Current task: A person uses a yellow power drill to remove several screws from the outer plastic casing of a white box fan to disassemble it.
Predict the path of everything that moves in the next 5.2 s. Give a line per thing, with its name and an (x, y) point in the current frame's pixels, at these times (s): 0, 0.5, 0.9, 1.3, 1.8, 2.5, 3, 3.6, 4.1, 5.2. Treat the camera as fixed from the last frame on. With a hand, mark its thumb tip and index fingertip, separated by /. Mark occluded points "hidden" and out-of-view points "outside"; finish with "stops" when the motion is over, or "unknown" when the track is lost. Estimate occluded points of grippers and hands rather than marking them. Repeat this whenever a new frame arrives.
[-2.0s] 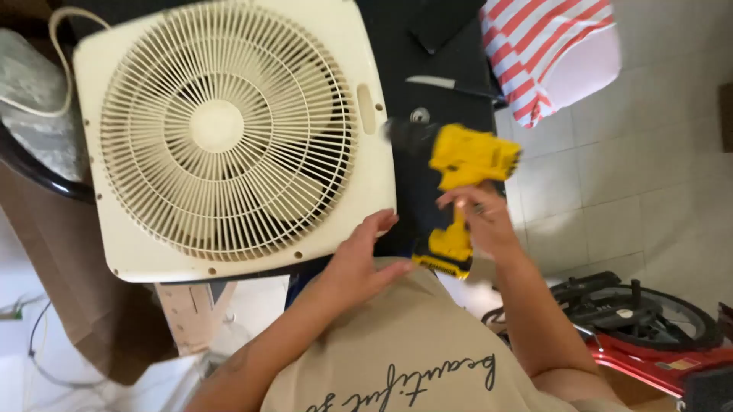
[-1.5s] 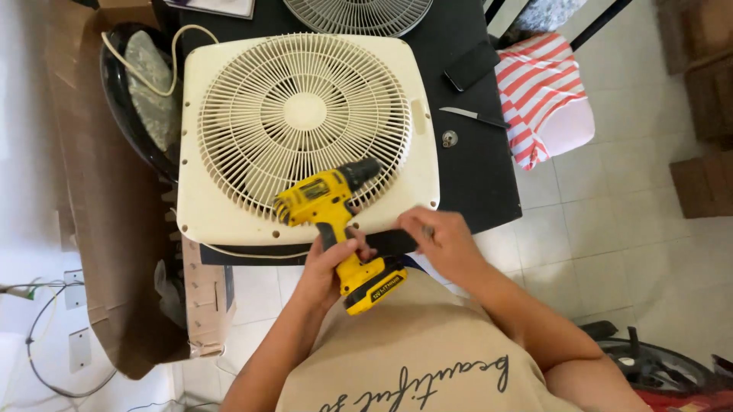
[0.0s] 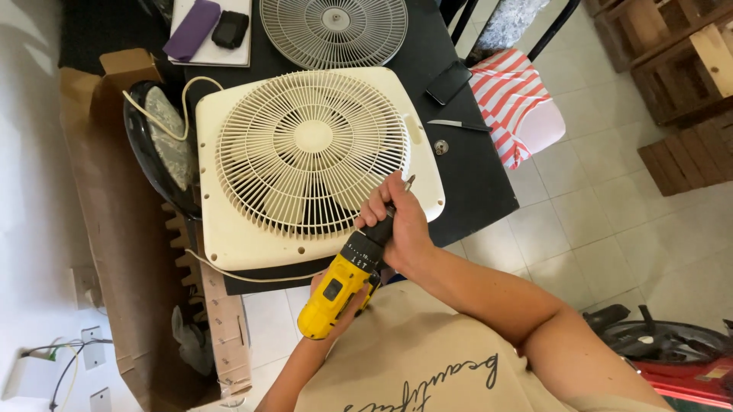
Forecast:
yellow cordless power drill: (344, 282) (338, 286) (370, 284) (380, 260) (403, 234) (457, 254) (460, 224) (451, 220) (457, 223) (459, 211)
metal screwdriver bit: (408, 185) (405, 192) (420, 182) (402, 171) (432, 180) (449, 205) (452, 192) hidden hidden hidden
left hand: (372, 281)/(356, 285) (369, 283)/(348, 273) (379, 292)/(373, 278) (387, 271)/(378, 265) (414, 255)/(401, 246) (448, 272)/(434, 231) (460, 234)/(437, 210) (449, 229)/(437, 222) (459, 232)/(443, 224) (465, 226)/(444, 214)
right hand: (396, 172)/(387, 200) (371, 192)/(381, 209) (386, 181)/(395, 188) (415, 209)/(377, 192) (456, 210)/(424, 169) (439, 199)/(428, 213) (441, 198)/(430, 213) (439, 198)/(429, 214) (439, 197)/(431, 214) (438, 196)/(435, 212)

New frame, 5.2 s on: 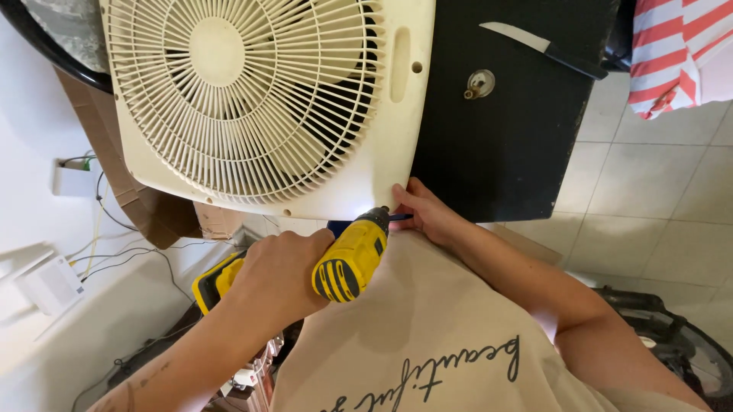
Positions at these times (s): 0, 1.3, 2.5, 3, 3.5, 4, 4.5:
yellow cordless power drill: (349, 261) (349, 265) (339, 255) (273, 276) (179, 283) (234, 257) (253, 235)
metal screwdriver bit: hidden hidden hidden (331, 222) (247, 224) hidden hidden
left hand: (324, 299)/(329, 255) (328, 300)/(331, 260) (312, 288)/(321, 258) (268, 310)/(274, 292) (199, 303)/(193, 303) (213, 291)/(225, 261) (232, 255)/(233, 247)
right hand: (393, 182)/(394, 191) (401, 180)/(397, 177) (399, 182)/(397, 177) (404, 180)/(397, 178) (395, 200)/(389, 184) (384, 209)/(366, 190) (364, 193)/(351, 186)

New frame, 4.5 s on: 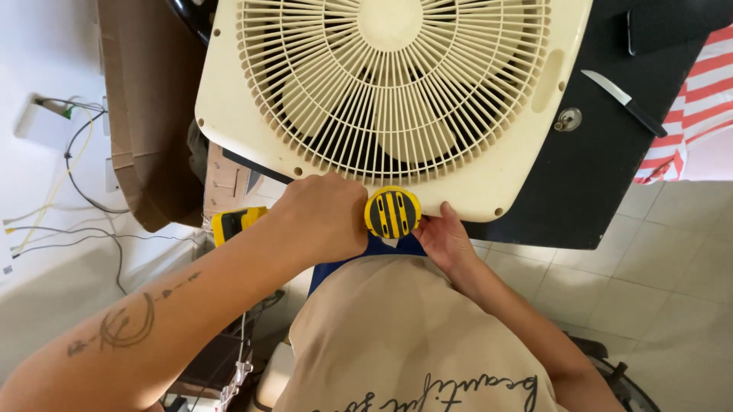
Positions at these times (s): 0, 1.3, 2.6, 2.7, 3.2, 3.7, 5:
yellow cordless power drill: (387, 214) (383, 233) (211, 217) (222, 215) (271, 177) (269, 194) (71, 172)
metal screwdriver bit: hidden hidden (269, 174) hidden hidden hidden (167, 126)
left hand: (363, 231)/(352, 225) (357, 260)/(353, 232) (196, 246)/(200, 229) (201, 246)/(212, 222) (252, 198)/(251, 189) (232, 215)/(244, 189) (61, 200)/(76, 181)
right hand: (448, 200)/(422, 192) (441, 199)/(419, 191) (363, 192)/(351, 179) (364, 193)/(352, 182) (354, 206)/(348, 198) (344, 207)/(343, 197) (309, 188)/(308, 175)

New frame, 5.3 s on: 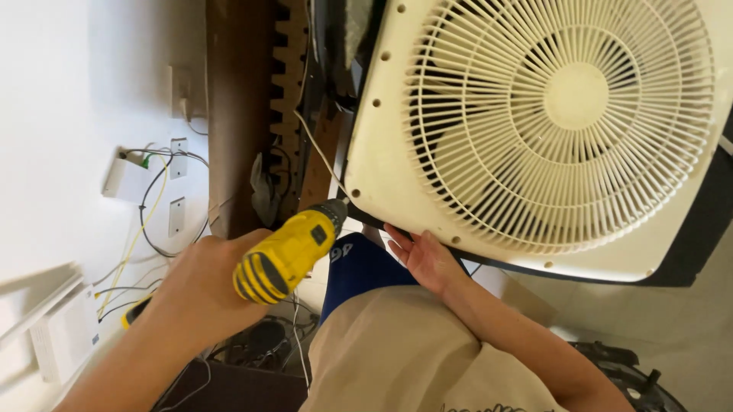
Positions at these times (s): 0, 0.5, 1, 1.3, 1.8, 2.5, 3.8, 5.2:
yellow cordless power drill: (286, 256) (292, 244) (323, 230) (339, 214) (348, 219) (343, 220) (349, 206) (335, 198)
metal screwdriver bit: (346, 200) (334, 184) hidden hidden hidden hidden hidden hidden
left hand: (264, 287)/(273, 266) (268, 272)/(272, 242) (290, 248)/(290, 230) (311, 238)/(311, 218) (318, 237)/(314, 221) (302, 235)/(311, 218) (314, 219)/(303, 219) (298, 221)/(299, 212)

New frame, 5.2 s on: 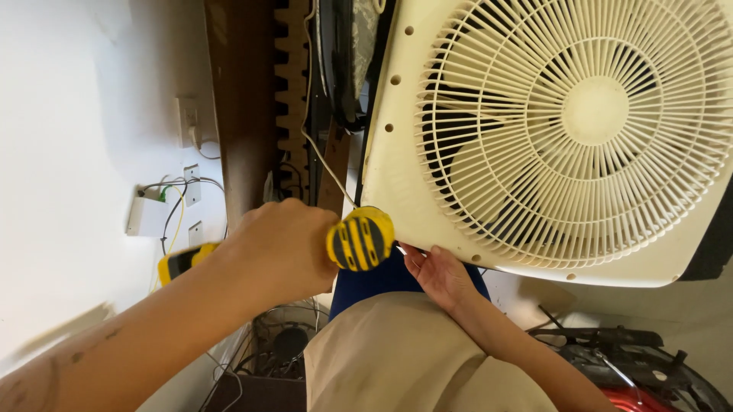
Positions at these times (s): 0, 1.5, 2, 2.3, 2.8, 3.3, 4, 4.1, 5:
yellow cordless power drill: (360, 239) (336, 155) (335, 153) (336, 154) (317, 155) (358, 134) (366, 143) (369, 151) (367, 149)
left hand: (327, 268)/(325, 255) (307, 189)/(317, 161) (307, 177)/(306, 165) (310, 181)/(314, 158) (293, 184)/(301, 158) (333, 163)/(336, 133) (354, 170)/(336, 142) (349, 172)/(339, 145) (350, 179)/(339, 136)
right hand: (435, 250)/(424, 233) (445, 189)/(471, 111) (435, 197)/(469, 131) (440, 202)/(467, 131) (438, 207)/(467, 138) (436, 205)/(466, 138) (433, 202)/(466, 139) (433, 202)/(464, 140) (435, 201)/(460, 143)

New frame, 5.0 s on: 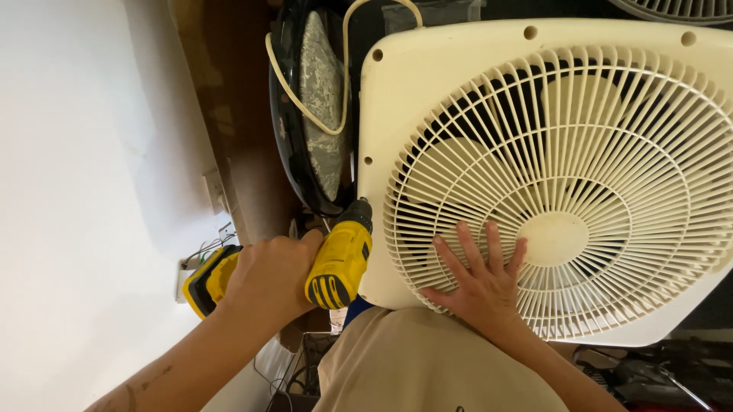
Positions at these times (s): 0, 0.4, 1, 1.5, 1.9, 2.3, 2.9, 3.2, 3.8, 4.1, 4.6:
yellow cordless power drill: (339, 262) (337, 254) (318, 272) (321, 275) (322, 279) (334, 267) (343, 261) (346, 265) (333, 253) (334, 250) (333, 273)
metal screwdriver bit: hidden hidden (343, 210) (345, 208) (352, 208) (357, 203) (358, 202) (359, 201) (356, 203) stops
left hand: (323, 297)/(314, 252) (324, 286)/(316, 247) (308, 301)/(295, 281) (306, 308)/(304, 265) (307, 312)/(305, 269) (320, 302)/(314, 261) (329, 295)/(319, 257) (327, 301)/(321, 260) (321, 287)/(315, 249) (320, 281)/(316, 248) (320, 307)/(314, 268)

